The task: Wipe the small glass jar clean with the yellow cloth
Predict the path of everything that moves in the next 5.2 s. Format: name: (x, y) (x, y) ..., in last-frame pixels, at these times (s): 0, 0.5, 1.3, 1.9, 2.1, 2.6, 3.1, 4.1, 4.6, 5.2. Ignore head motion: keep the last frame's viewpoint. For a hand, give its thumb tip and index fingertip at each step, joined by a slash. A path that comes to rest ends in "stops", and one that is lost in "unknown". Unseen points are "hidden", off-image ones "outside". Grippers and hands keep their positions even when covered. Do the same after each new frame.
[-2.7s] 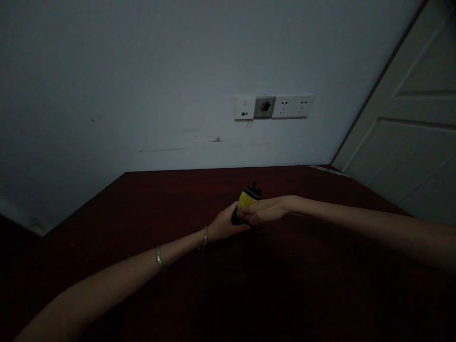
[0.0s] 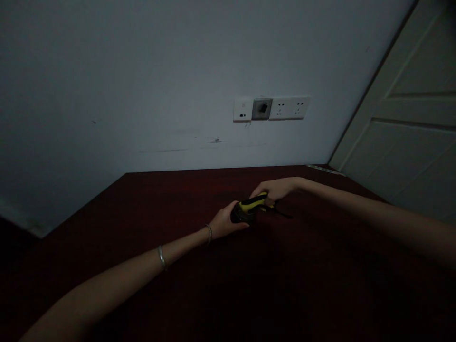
yellow cloth with black trim: (258, 202) (266, 193) (264, 203) (257, 200) (254, 203) (253, 205) (258, 208) (252, 220) (272, 211) (266, 205)
left hand: (249, 226)/(243, 205) (252, 230)/(244, 206) (249, 233)/(242, 207) (251, 235)/(243, 207) (252, 234)/(244, 206) (252, 227)/(246, 201) (250, 227)/(244, 205) (248, 227)/(245, 205) (249, 232)/(240, 201) (243, 218)/(238, 192)
right hand: (269, 204)/(252, 207) (272, 184)/(255, 188) (259, 204)/(257, 197) (266, 206)/(249, 195) (263, 207)/(245, 196) (260, 205)/(243, 201) (269, 210)/(248, 203) (267, 236)/(247, 216) (278, 219)/(261, 207) (266, 206)/(261, 190)

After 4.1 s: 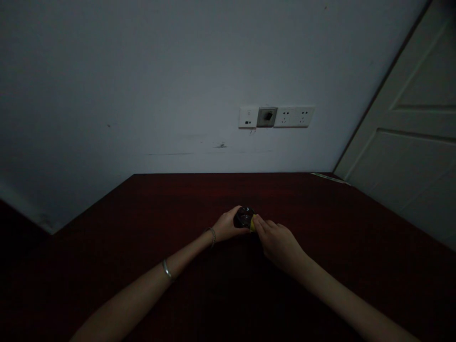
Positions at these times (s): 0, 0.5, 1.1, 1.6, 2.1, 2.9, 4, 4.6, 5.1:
small clear glass jar: (244, 218) (246, 221) (247, 226) (247, 226) (247, 226) (251, 224) (256, 220) (254, 223) (256, 226)
yellow cloth with black trim: (254, 225) (273, 218) (267, 212) (258, 207) (214, 190) (245, 209) (248, 214) (244, 218) (244, 221)
left hand: (250, 232)/(247, 211) (251, 237)/(243, 207) (246, 223)/(242, 199) (251, 209)/(249, 199) (213, 181)/(213, 177) (242, 214)/(250, 205) (241, 221)/(258, 212) (229, 223)/(254, 213) (231, 228)/(250, 219)
right hand: (268, 241)/(249, 221) (278, 226)/(263, 214) (267, 213)/(263, 198) (257, 206)/(259, 197) (260, 229)/(259, 195) (249, 239)/(253, 202) (252, 234)/(253, 203) (250, 237)/(251, 208) (250, 241)/(252, 210)

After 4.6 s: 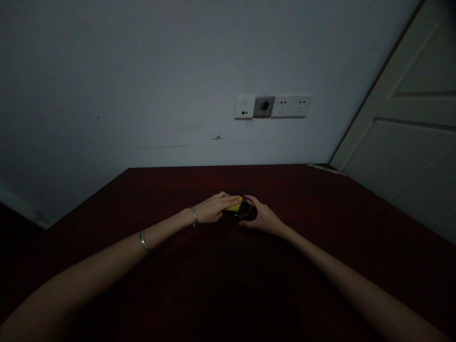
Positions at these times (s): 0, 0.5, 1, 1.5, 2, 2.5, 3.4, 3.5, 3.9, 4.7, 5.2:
yellow cloth with black trim: (234, 206) (235, 209) (237, 217) (238, 219) (239, 219) (236, 221) (230, 200) (229, 201) (228, 209) (226, 224) (241, 215)
left hand: (220, 212)/(244, 201) (221, 216)/(241, 207) (221, 229)/(242, 216) (226, 232)/(243, 217) (230, 231)/(244, 221) (224, 227)/(242, 224) (218, 208)/(234, 198) (217, 209)/(232, 199) (212, 218)/(230, 207) (229, 241)/(237, 229) (220, 226)/(244, 212)
right hand: (241, 225)/(243, 196) (241, 228)/(243, 199) (242, 229)/(243, 200) (243, 229)/(242, 201) (243, 228)/(242, 200) (242, 228)/(242, 199) (240, 226)/(243, 192) (240, 226)/(242, 192) (238, 230)/(242, 195) (239, 232)/(240, 198) (235, 238)/(235, 205)

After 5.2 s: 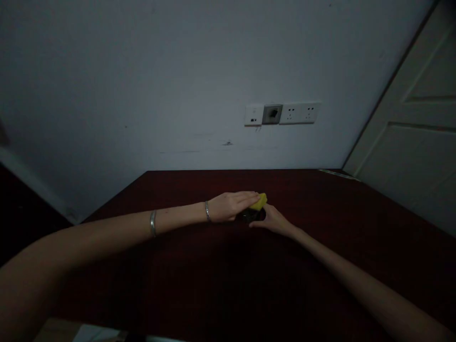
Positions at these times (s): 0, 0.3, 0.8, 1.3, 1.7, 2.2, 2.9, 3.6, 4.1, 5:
small clear glass jar: (253, 214) (251, 213) (246, 213) (246, 213) (246, 213) (246, 213) (247, 208) stops
yellow cloth with black trim: (257, 202) (246, 178) (223, 166) (227, 178) (251, 188) (267, 190) (248, 197) (259, 203) (247, 210) (283, 201)
left hand: (240, 211)/(260, 200) (241, 180)/(253, 169) (217, 164)/(219, 155) (221, 175)/(224, 167) (244, 185)/(249, 176) (242, 217)/(245, 193) (250, 223)/(249, 191) (251, 220)/(249, 200) (247, 218)/(248, 201) (254, 220)/(248, 192)
right hand: (250, 225)/(250, 199) (251, 230)/(252, 196) (245, 226)/(246, 195) (256, 189)/(253, 185) (249, 185)/(251, 177) (267, 193)/(262, 182) (256, 197)/(242, 195) (268, 207)/(254, 200) (255, 222)/(247, 216) (281, 191)/(277, 193)

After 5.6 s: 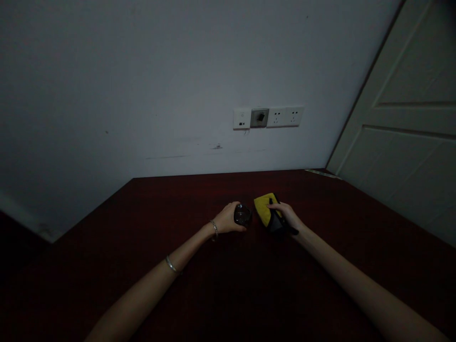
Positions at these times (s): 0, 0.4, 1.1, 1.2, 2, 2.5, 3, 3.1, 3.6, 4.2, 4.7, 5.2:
small clear glass jar: (243, 216) (242, 215) (234, 199) (233, 201) (232, 201) (233, 202) (235, 202) (234, 203) (234, 203) (232, 202) (230, 201) (233, 205)
yellow cloth with black trim: (269, 211) (268, 212) (271, 208) (270, 205) (261, 183) (259, 188) (269, 185) (263, 186) (251, 195) stops
left hand: (245, 232)/(244, 206) (247, 231)/(240, 207) (242, 210)/(229, 194) (242, 212)/(230, 194) (242, 214)/(225, 192) (244, 216)/(227, 192) (244, 218)/(229, 193) (244, 217)/(229, 193) (244, 216)/(228, 193) (243, 216)/(226, 193) (240, 213)/(225, 193) (244, 218)/(229, 195)
right hand: (266, 202)/(263, 202) (266, 202)/(264, 203) (269, 202)/(270, 202) (269, 199)/(269, 198) (257, 183)/(253, 175) (256, 189)/(250, 178) (257, 177)/(258, 175) (254, 185)/(252, 177) (257, 198)/(240, 189) (259, 197)/(243, 189) (257, 203)/(243, 198) (256, 201)/(243, 196)

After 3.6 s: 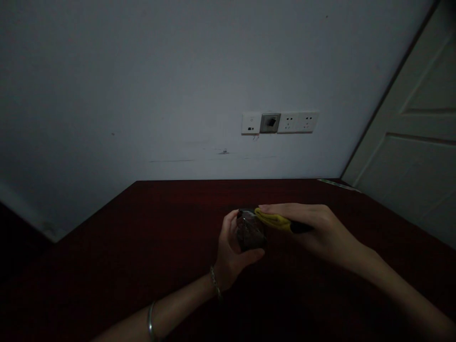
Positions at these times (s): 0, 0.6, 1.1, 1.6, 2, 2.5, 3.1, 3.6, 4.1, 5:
yellow cloth with black trim: (276, 221) (281, 220) (282, 231) (280, 225) (284, 222) (285, 237) (279, 225) (282, 218) (274, 241) (273, 241)
left hand: (265, 252)/(240, 212) (262, 251)/(238, 212) (258, 246)/(236, 211) (263, 253)/(241, 214) (263, 257)/(241, 218) (264, 257)/(242, 217) (267, 260)/(244, 220) (264, 258)/(241, 220) (264, 254)/(241, 218) (268, 260)/(244, 219)
right hand: (283, 225)/(260, 211) (287, 225)/(264, 212) (285, 234)/(264, 226) (283, 230)/(264, 222) (285, 227)/(267, 217) (287, 241)/(267, 234) (283, 230)/(263, 222) (280, 226)/(265, 216) (273, 247)/(264, 245) (277, 248)/(258, 245)

